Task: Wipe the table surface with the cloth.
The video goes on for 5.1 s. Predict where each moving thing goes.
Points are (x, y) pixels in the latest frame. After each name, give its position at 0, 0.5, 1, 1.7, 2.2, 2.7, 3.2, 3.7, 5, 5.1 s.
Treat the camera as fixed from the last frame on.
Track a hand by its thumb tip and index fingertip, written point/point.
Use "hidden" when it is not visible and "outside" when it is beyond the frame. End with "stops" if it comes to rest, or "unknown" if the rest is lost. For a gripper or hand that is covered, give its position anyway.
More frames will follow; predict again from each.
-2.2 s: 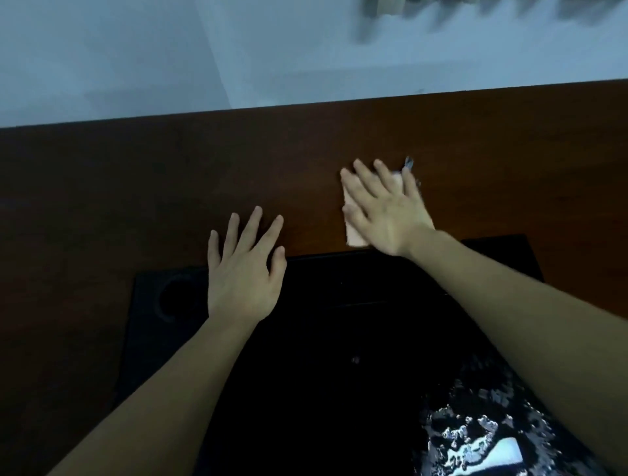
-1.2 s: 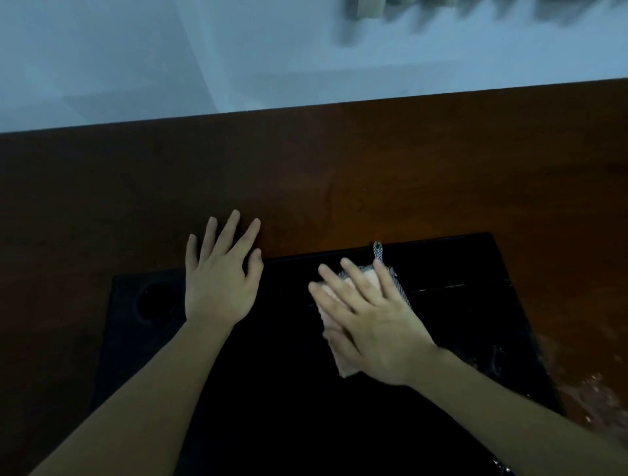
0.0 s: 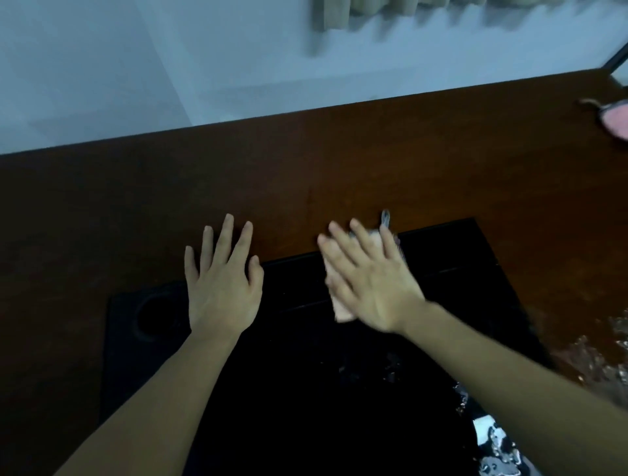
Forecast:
pale peach cloth with gray trim: (367, 274) (392, 211) (422, 253) (432, 263) (410, 246) (409, 183) (420, 225) (418, 281) (464, 221) (484, 250)
left hand: (253, 256)/(244, 220) (312, 228)/(303, 198) (325, 230)/(312, 200) (324, 231)/(313, 202) (326, 232)/(313, 201) (326, 230)/(314, 198) (327, 229)/(315, 198) (327, 229)/(314, 197) (395, 220)/(381, 191) (396, 221)/(382, 191)
right hand: (332, 273)/(325, 233) (361, 209)/(353, 176) (388, 259)/(366, 225) (398, 274)/(374, 237) (376, 252)/(360, 216) (377, 179)/(373, 151) (385, 225)/(374, 189) (378, 288)/(364, 255) (433, 223)/(415, 190) (449, 262)/(423, 227)

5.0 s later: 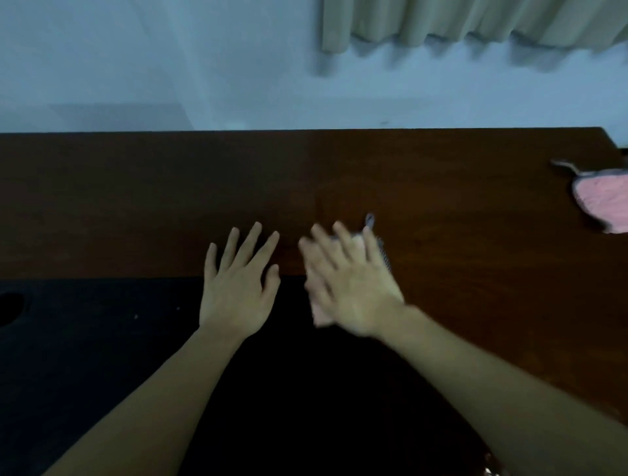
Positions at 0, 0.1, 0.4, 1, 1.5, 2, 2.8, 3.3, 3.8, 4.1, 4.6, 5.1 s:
pale peach cloth with gray trim: (349, 278) (352, 316) (365, 222) (366, 247) (355, 310) (369, 244) (384, 298) (413, 228) (424, 245) (418, 252) (435, 217) (445, 294)
left hand: (274, 261)/(273, 227) (274, 262)/(273, 227) (275, 259)/(274, 226) (274, 259)/(275, 225) (272, 259)/(273, 224) (274, 261)/(274, 225) (274, 262)/(279, 232) (329, 252)/(328, 217) (342, 248)/(337, 217) stops
right hand: (310, 273)/(305, 233) (306, 321)/(292, 276) (332, 216)/(327, 183) (333, 241)/(330, 202) (313, 311)/(314, 272) (335, 231)/(339, 199) (344, 297)/(337, 253) (379, 220)/(378, 188) (389, 237)/(383, 199) (382, 246)/(376, 209) (401, 213)/(395, 181) (404, 295)/(392, 252)

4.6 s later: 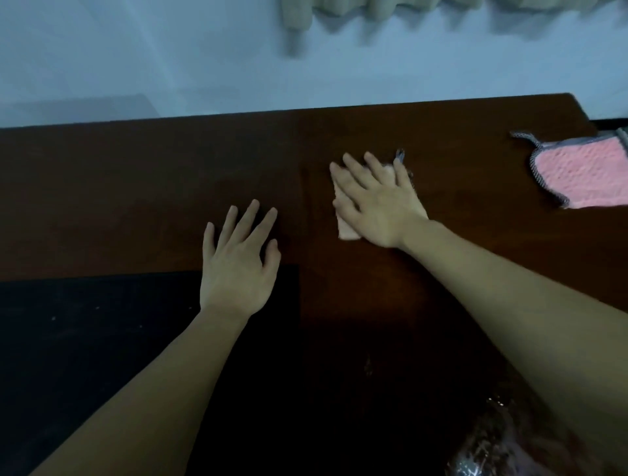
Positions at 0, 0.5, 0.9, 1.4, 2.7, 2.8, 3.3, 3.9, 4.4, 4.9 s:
pale peach cloth with gray trim: (376, 201) (377, 284) (376, 232) (399, 199) (432, 262) (432, 222) (438, 283) (436, 285) (437, 209) (470, 255)
left hand: (272, 238)/(270, 205) (272, 239)/(269, 205) (272, 239)/(271, 205) (274, 238)/(271, 202) (343, 229)/(333, 197) (343, 229)/(334, 195) (343, 229)/(335, 197) (343, 229)/(335, 197) (343, 230)/(335, 194) (357, 223)/(353, 190)
right hand: (338, 198)/(334, 163) (334, 286)/(323, 241) (337, 220)/(342, 183) (362, 188)/(364, 155) (393, 260)/(382, 216) (394, 215)/(388, 178) (399, 288)/(384, 242) (396, 289)/(385, 244) (400, 198)/(401, 165) (430, 242)/(431, 201)

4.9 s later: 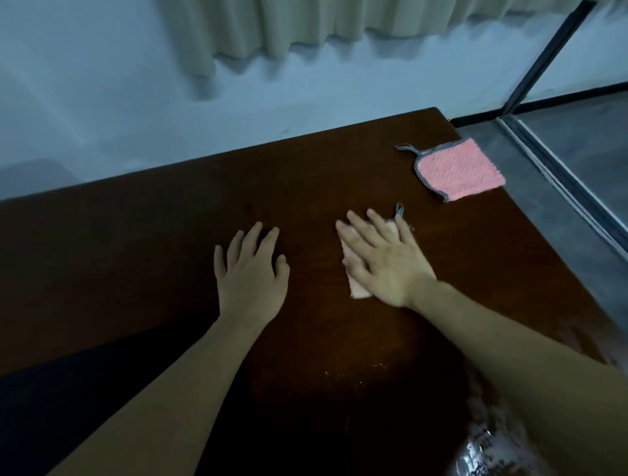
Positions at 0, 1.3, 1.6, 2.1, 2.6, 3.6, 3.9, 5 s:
pale peach cloth with gray trim: (384, 256) (426, 253) (428, 255) (428, 255) (427, 250) (440, 193) (464, 208) (494, 247)
bright pink cloth with gray trim: (458, 170) (458, 170) (460, 168) (428, 128) stops
left hand: (281, 251)/(272, 221) (330, 217)/(320, 190) (330, 216)/(321, 189) (330, 215)/(321, 188) (332, 215)/(322, 187) (331, 217)/(321, 188) (331, 217)/(321, 189) (330, 218)/(322, 195)
right hand: (347, 254)/(341, 218) (396, 258)/(379, 224) (437, 197)/(437, 168) (396, 153)/(406, 131) (396, 257)/(379, 222) (413, 190)/(402, 165) (446, 204)/(426, 180) (473, 243)/(452, 217)

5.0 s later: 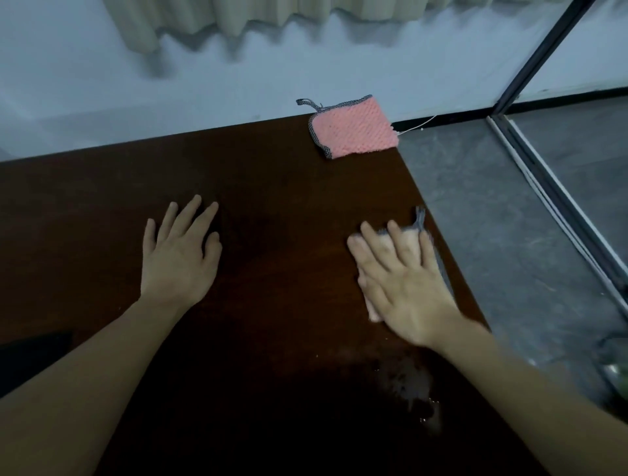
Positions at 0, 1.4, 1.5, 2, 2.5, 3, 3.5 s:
pale peach cloth with gray trim: (402, 274) (385, 364) (388, 363) (393, 318) (384, 258) (360, 303) (321, 382)
left hand: (212, 230)/(211, 201) (235, 267)/(236, 229) (234, 266)/(236, 230) (235, 267)/(237, 231) (202, 305)/(209, 266) stops
right hand: (366, 271)/(355, 236) (337, 370)/(334, 321) (342, 368)/(334, 318) (352, 319)/(349, 273) (343, 257)/(339, 221) (321, 310)/(308, 264) (270, 411)/(258, 356)

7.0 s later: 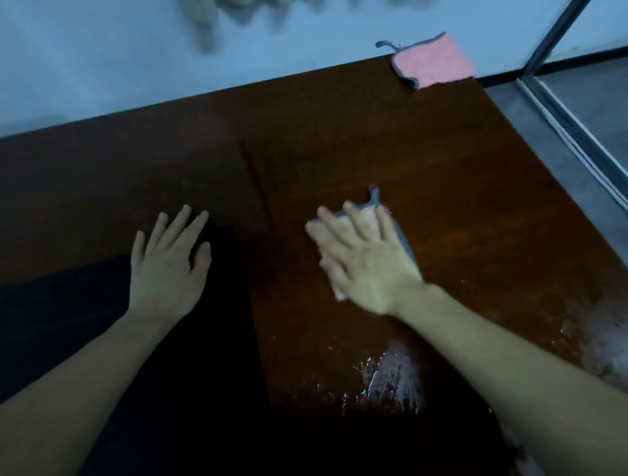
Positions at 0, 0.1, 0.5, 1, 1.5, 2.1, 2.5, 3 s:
pale peach cloth with gray trim: hidden (373, 218) (305, 281) (274, 248) (272, 204) (249, 215) (175, 329) (184, 281)

